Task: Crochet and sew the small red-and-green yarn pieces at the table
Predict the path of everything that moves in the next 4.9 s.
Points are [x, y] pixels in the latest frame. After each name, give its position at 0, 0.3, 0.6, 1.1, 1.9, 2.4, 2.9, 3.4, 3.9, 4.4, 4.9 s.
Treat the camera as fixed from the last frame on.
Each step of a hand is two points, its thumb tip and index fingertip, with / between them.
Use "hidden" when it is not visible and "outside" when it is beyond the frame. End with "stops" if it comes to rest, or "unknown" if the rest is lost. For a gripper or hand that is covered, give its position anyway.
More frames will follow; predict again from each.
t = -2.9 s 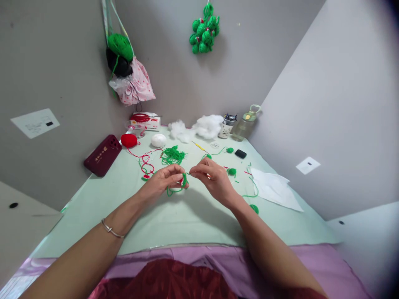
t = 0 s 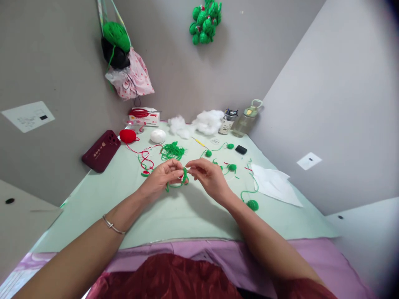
crocheted watermelon slice: [184, 174] [185, 179] [186, 182] [185, 183] [182, 169] [176, 167] [177, 169] [177, 169] [179, 170] [181, 172] [188, 185]
left hand: [186, 171]/[181, 171] [188, 175]/[181, 175] [189, 178]/[182, 178] [189, 180]/[185, 178] [186, 171]/[185, 168] [183, 168]/[181, 166] [185, 172]/[182, 169] [185, 170]/[182, 167] [186, 172]/[183, 168] [187, 172]/[184, 172] [192, 189]/[190, 190]
right hand: [189, 170]/[186, 169] [187, 173]/[185, 173] [189, 174]/[187, 178] [194, 163]/[196, 166] [194, 164]/[195, 167] [195, 167]/[192, 172] [192, 170]/[191, 175] [189, 170]/[189, 174] [185, 171]/[187, 173] [185, 170]/[186, 170] [193, 167]/[193, 170]

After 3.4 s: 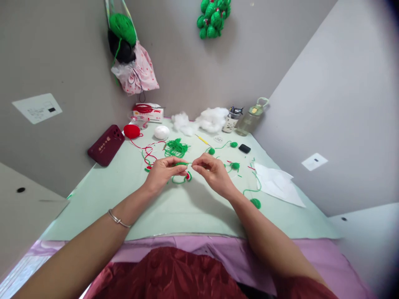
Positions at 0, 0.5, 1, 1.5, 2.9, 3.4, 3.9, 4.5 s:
crocheted watermelon slice: [181, 164] [183, 166] [185, 168] [192, 181] [185, 165] [183, 165] [184, 167] [185, 168]
orange thread snips: [198, 168] [198, 168] [198, 168] [198, 168] [201, 168] [205, 160] [197, 166] [197, 167]
metal yarn needle: [190, 164] [192, 166] [194, 169] [196, 172] hidden [204, 182] stops
left hand: [189, 166]/[186, 164] [190, 168]/[187, 164] [191, 168]/[188, 168] [195, 185]/[193, 187] [188, 166]/[188, 166] [188, 167]/[185, 167] [189, 169]/[187, 170] [189, 169]/[186, 170]
right hand: [193, 166]/[193, 170] [189, 167]/[191, 170] [189, 166]/[189, 167] [197, 163]/[197, 167] [209, 168]/[205, 170] [209, 159]/[203, 162] [195, 168]/[193, 173] [194, 168]/[192, 172]

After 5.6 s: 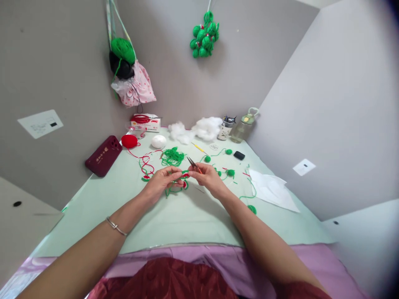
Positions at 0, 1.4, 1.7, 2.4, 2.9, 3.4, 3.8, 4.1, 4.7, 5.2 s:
crocheted watermelon slice: [185, 174] [164, 154] [174, 180] stops
orange thread snips: [195, 167] [206, 171] [213, 175] stops
black thread spool: [239, 155] [239, 155] [239, 155] [239, 155] [239, 155] [239, 155] [239, 155] [235, 152] [230, 148] [187, 164]
left hand: [183, 172]/[181, 174] [165, 151]/[163, 154] [181, 173]/[180, 167] [187, 176]/[186, 178] [185, 175]/[184, 178] [181, 173]/[180, 176] [183, 176]/[182, 182] [184, 175]/[183, 179] [185, 173]/[184, 171] [182, 157]/[183, 156]
right hand: [189, 171]/[190, 172] [203, 179]/[203, 180] [201, 185]/[197, 188] [191, 178]/[190, 178] [188, 179]/[187, 181] [194, 175]/[193, 177] [194, 179]/[193, 180] [228, 157]/[226, 159] [229, 150]/[228, 148] [190, 166]/[187, 160]

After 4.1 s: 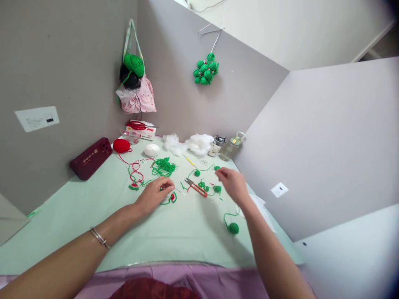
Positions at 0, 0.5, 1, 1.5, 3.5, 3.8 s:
black thread spool: [224, 170] [219, 165] [180, 177] [192, 177] [210, 183] [181, 187]
left hand: [175, 187]/[174, 191] [176, 185]/[176, 183] [176, 169]/[177, 168] [158, 172]/[156, 178] [144, 202]/[151, 188] [164, 200]/[174, 196]
right hand: [217, 174]/[215, 176] [218, 167]/[217, 165] [183, 179]/[180, 173] [196, 174]/[190, 173] [213, 180]/[209, 175] [179, 189]/[179, 178]

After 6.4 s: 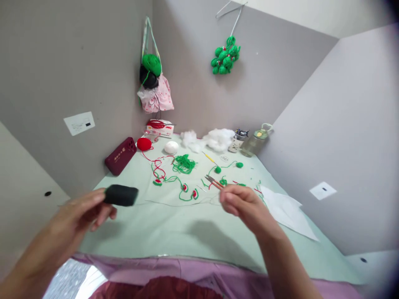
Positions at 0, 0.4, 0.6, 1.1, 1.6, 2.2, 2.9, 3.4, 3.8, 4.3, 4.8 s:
orange thread snips: [216, 184] [216, 184] [216, 184] [216, 184] [214, 181] [199, 179] [184, 183] [178, 181] [168, 181] [178, 186] [189, 191]
black thread spool: [122, 195] [145, 200] [158, 202] [104, 181] [156, 166] [156, 171] [148, 170] [143, 171] [147, 172] [173, 181] [265, 174]
length of black thread: [209, 202] [207, 213] stops
right hand: [223, 194]/[217, 205] [250, 194]/[250, 187] [201, 210]/[196, 181] [230, 212]/[224, 215] [219, 183]/[217, 186] [202, 178]/[198, 181] [185, 185]/[185, 186] [177, 183]/[179, 184] [167, 182]/[170, 187] [181, 187]/[173, 176] [260, 170]/[262, 173]

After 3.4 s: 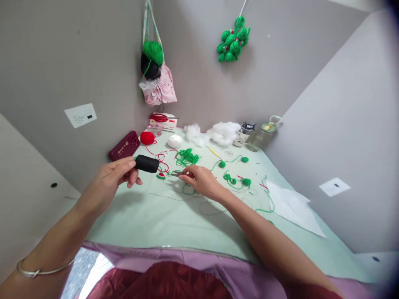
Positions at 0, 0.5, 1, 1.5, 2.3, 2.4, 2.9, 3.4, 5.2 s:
orange thread snips: [181, 174] [172, 175] [182, 179] [193, 184] stops
black thread spool: [147, 164] [151, 166] [177, 175] [273, 169] [271, 173] stops
length of black thread: [209, 207] [209, 207] [209, 207] [209, 207] [209, 207] [228, 197] [214, 202] [212, 204] [140, 179]
left hand: [136, 161]/[138, 174] [139, 162]/[140, 175] [167, 173]/[159, 190] [149, 172]/[152, 171] [155, 188]/[154, 192] [157, 182]/[155, 186] [205, 160]/[203, 158] [208, 162]/[204, 152] unknown
right hand: [181, 176]/[183, 178] [171, 175]/[174, 181] [185, 180]/[177, 170] [267, 164]/[270, 167] [167, 192]/[164, 189] [165, 187]/[162, 178] [212, 163]/[212, 168] [213, 164]/[211, 169] [317, 145]/[321, 147]

